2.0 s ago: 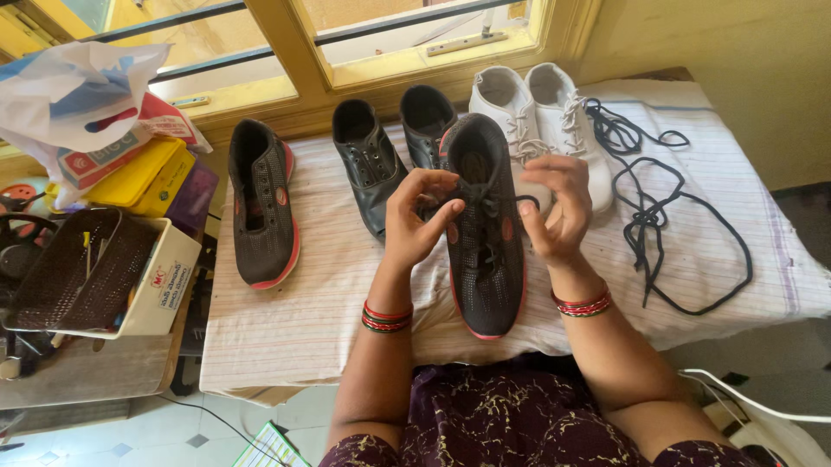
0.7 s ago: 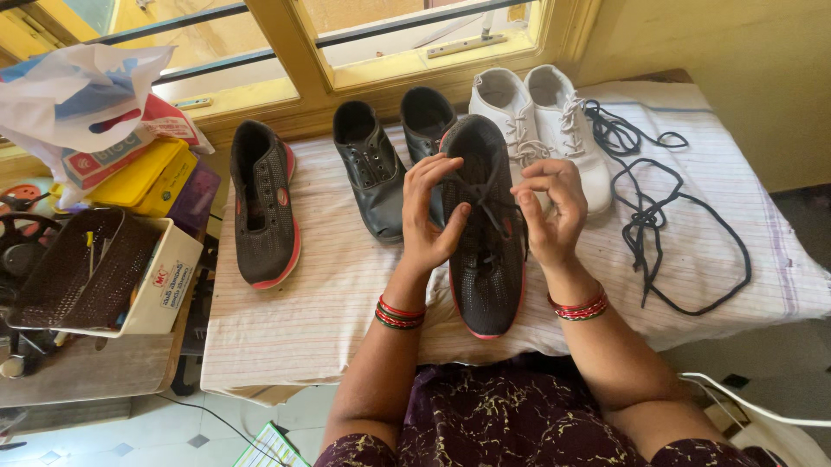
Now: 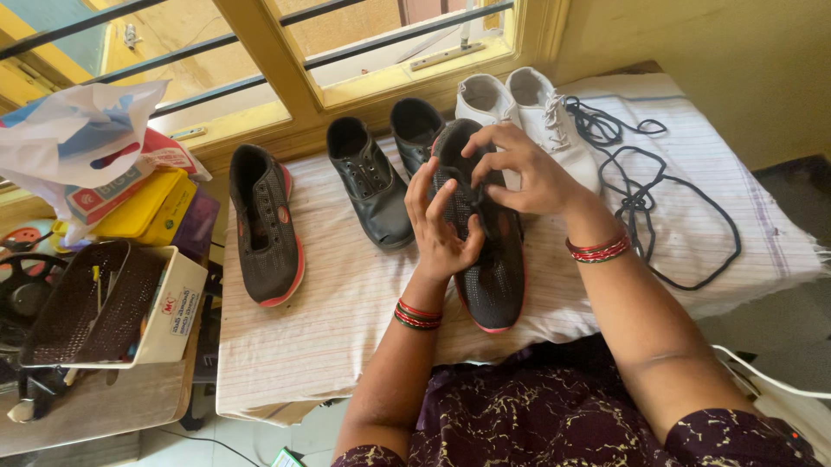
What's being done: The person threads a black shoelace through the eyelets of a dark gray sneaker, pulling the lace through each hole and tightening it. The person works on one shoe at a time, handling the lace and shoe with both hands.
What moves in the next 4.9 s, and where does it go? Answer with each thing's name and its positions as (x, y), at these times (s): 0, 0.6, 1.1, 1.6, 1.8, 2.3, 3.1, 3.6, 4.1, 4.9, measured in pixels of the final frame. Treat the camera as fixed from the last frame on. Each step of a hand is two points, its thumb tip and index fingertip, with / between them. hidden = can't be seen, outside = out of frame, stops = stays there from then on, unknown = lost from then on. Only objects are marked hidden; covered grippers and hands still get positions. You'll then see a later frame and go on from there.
left hand: (474, 212)/(450, 181) (476, 225)/(493, 207) (473, 216)/(481, 191) (470, 214)/(465, 184) (469, 217)/(472, 183) (447, 195)/(448, 167) (437, 190)/(437, 197) (448, 197)/(460, 196) (465, 198)/(466, 188) (461, 199)/(457, 190)
right hand: (490, 194)/(482, 187) (478, 179)/(479, 175) (478, 170)/(474, 166) (473, 172)/(468, 165) (471, 172)/(466, 168) (498, 167)/(502, 162) (519, 171)/(504, 181) (489, 194)/(478, 193) (487, 186)/(499, 178) (472, 188)/(478, 187)

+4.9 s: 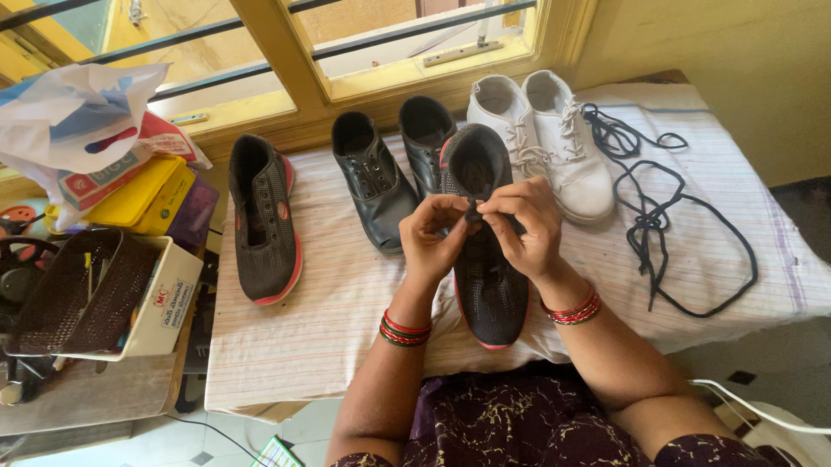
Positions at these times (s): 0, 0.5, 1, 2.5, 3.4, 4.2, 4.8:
black shoelace: (474, 210) (479, 214) (481, 216) (502, 214) (501, 215) (491, 218) (267, 239)
left hand: (468, 213)/(465, 203) (471, 220)/(473, 204) (475, 221)/(471, 207) (483, 223)/(496, 217) (487, 230)/(498, 224) (439, 220)/(440, 212) (428, 222)/(442, 173)
right hand: (481, 206)/(486, 206) (484, 206)/(495, 203) (485, 212)/(488, 205) (497, 206)/(501, 199) (506, 212)/(507, 210) (538, 181)/(536, 183) (518, 189)/(514, 167)

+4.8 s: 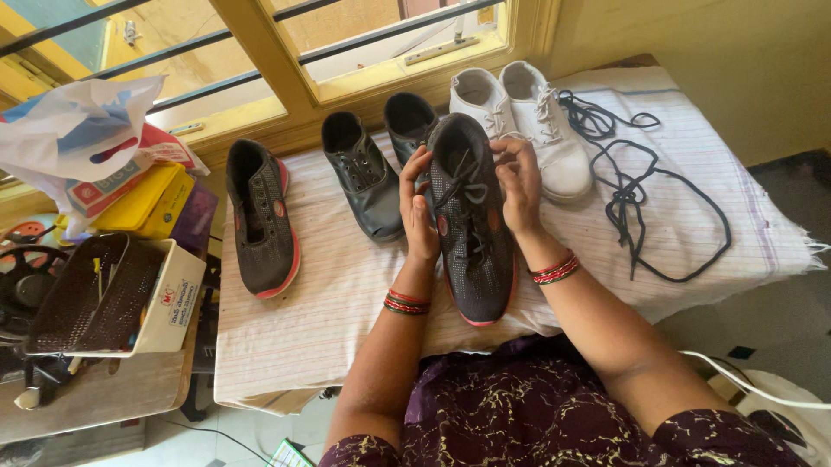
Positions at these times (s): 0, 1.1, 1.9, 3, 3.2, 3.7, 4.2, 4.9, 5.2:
dark gray sneaker with red sole: (473, 223) (670, 77) (515, 216) (320, 207) (309, 192) (313, 203) stops
dark gray sneaker with red sole: (262, 219) (262, 219) (262, 219) (262, 219) (262, 219) (237, 206) (189, 233) (481, 164) (496, 166)
left hand: (415, 198)/(428, 155) (418, 195)/(425, 154) (447, 189)/(445, 174) (304, 198)/(272, 172) (279, 178)/(284, 165) (261, 233)/(208, 218) (222, 286)/(183, 289) (534, 243)/(507, 194) (531, 228)/(497, 181)
right hand: (500, 166)/(495, 146) (720, 119)/(741, 109) (563, 189)/(566, 169) (453, 173)/(461, 148) (452, 176)/(460, 151) (453, 185)/(458, 160) (457, 183)/(461, 159) (498, 187)/(507, 145) (603, 176)/(619, 152)

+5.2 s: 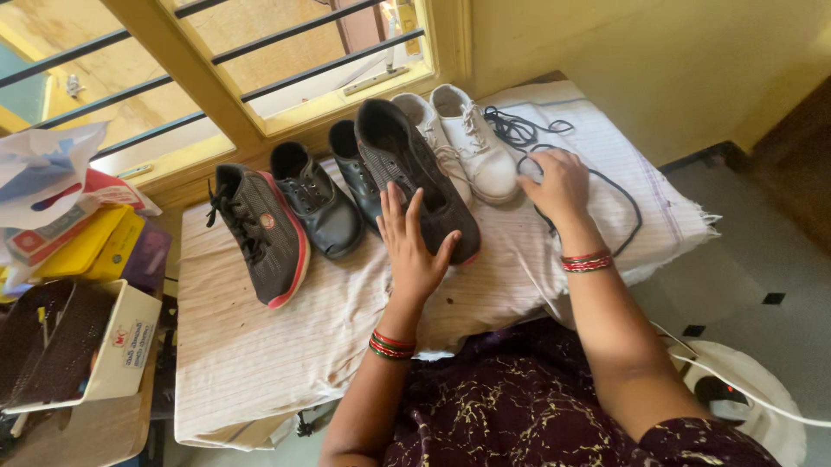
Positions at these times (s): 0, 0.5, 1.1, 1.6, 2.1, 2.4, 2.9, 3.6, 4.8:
dark gray sneaker with red sole: (418, 179) (398, 186) (385, 163) (390, 163) (396, 169) (394, 170) (393, 168) (394, 168) (385, 175)
long black shoelace: (552, 192) (472, 121) (464, 140) (449, 139) (474, 140) (483, 148) (479, 155) (466, 153) (452, 133)
left hand: (457, 232)/(419, 192) (392, 172)/(370, 152) (402, 177)/(381, 155) (412, 196)/(410, 190) (410, 198)/(412, 192) (391, 196)/(385, 169) (409, 202)/(412, 193) (424, 196)/(422, 191) (393, 189)/(396, 192)
right hand: (521, 179)/(530, 157) (496, 95)/(485, 105) (443, 146)/(457, 136) (445, 140)/(449, 132) (468, 202)/(470, 201) (466, 176)/(459, 176) (453, 192)/(450, 187) (449, 192)/(448, 179) (415, 196)/(410, 184)

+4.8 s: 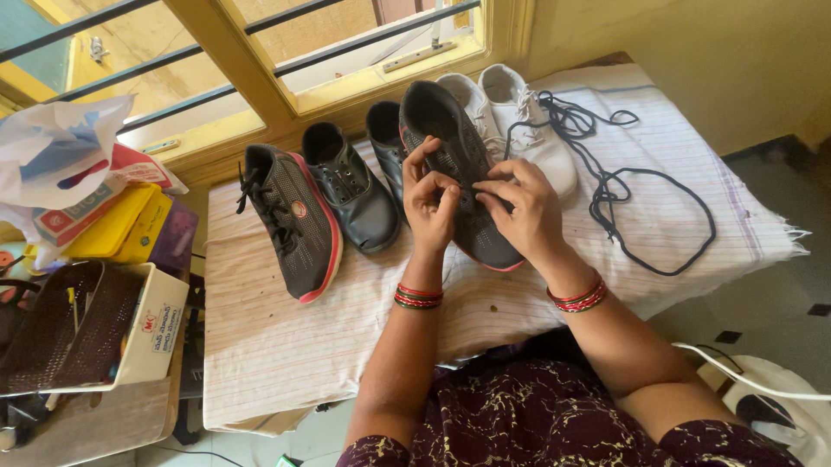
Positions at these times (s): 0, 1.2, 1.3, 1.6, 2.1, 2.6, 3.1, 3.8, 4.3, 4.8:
long black shoelace: (526, 126) (522, 131) (539, 139) (547, 154) (541, 156) (543, 152) (516, 174) (538, 158) stops
left hand: (455, 186)/(457, 189) (497, 215)/(459, 158) (505, 217)/(463, 157) (484, 208)/(468, 163) (437, 198)/(438, 184) (437, 193)/(451, 168) (439, 192)/(458, 162) (442, 196)/(449, 179) (450, 207)/(443, 187) (447, 202)/(442, 198)
right hand: (480, 196)/(477, 182) (478, 179)/(477, 174) (469, 179)/(470, 178) (468, 193)/(467, 186) (471, 197)/(468, 192) (470, 194)/(469, 187) (518, 164)/(516, 158) (482, 192)/(477, 188) (472, 197)/(470, 187) (471, 202)/(466, 194)

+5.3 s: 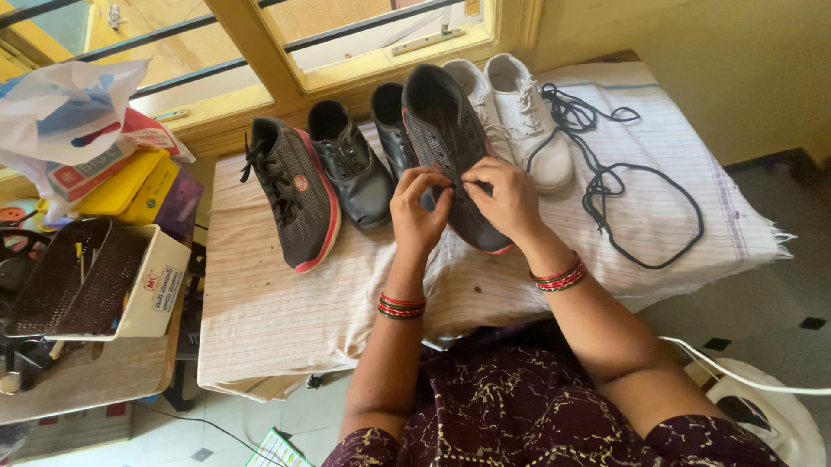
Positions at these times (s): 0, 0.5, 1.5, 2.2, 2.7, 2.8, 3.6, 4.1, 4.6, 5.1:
long black shoelace: (539, 148) (536, 144) (562, 163) (564, 155) (569, 155) (568, 155) (568, 160) (515, 134) (527, 122) (514, 164)
left hand: (448, 191)/(444, 184) (410, 178)/(413, 169) (465, 160)/(463, 153) (469, 157)/(461, 132) (469, 157)/(467, 126) (468, 154)/(467, 122) (472, 159)/(447, 113) (470, 161)/(443, 115) (476, 166)/(465, 133) (469, 167)/(445, 126)
right hand: (467, 185)/(465, 179) (452, 214)/(485, 139) (478, 168)/(492, 139) (482, 164)/(491, 143) (484, 167)/(491, 142) (484, 168)/(492, 144) (492, 145)/(495, 140) (543, 106)/(537, 109) (567, 58)/(569, 51) (488, 114)/(476, 111)

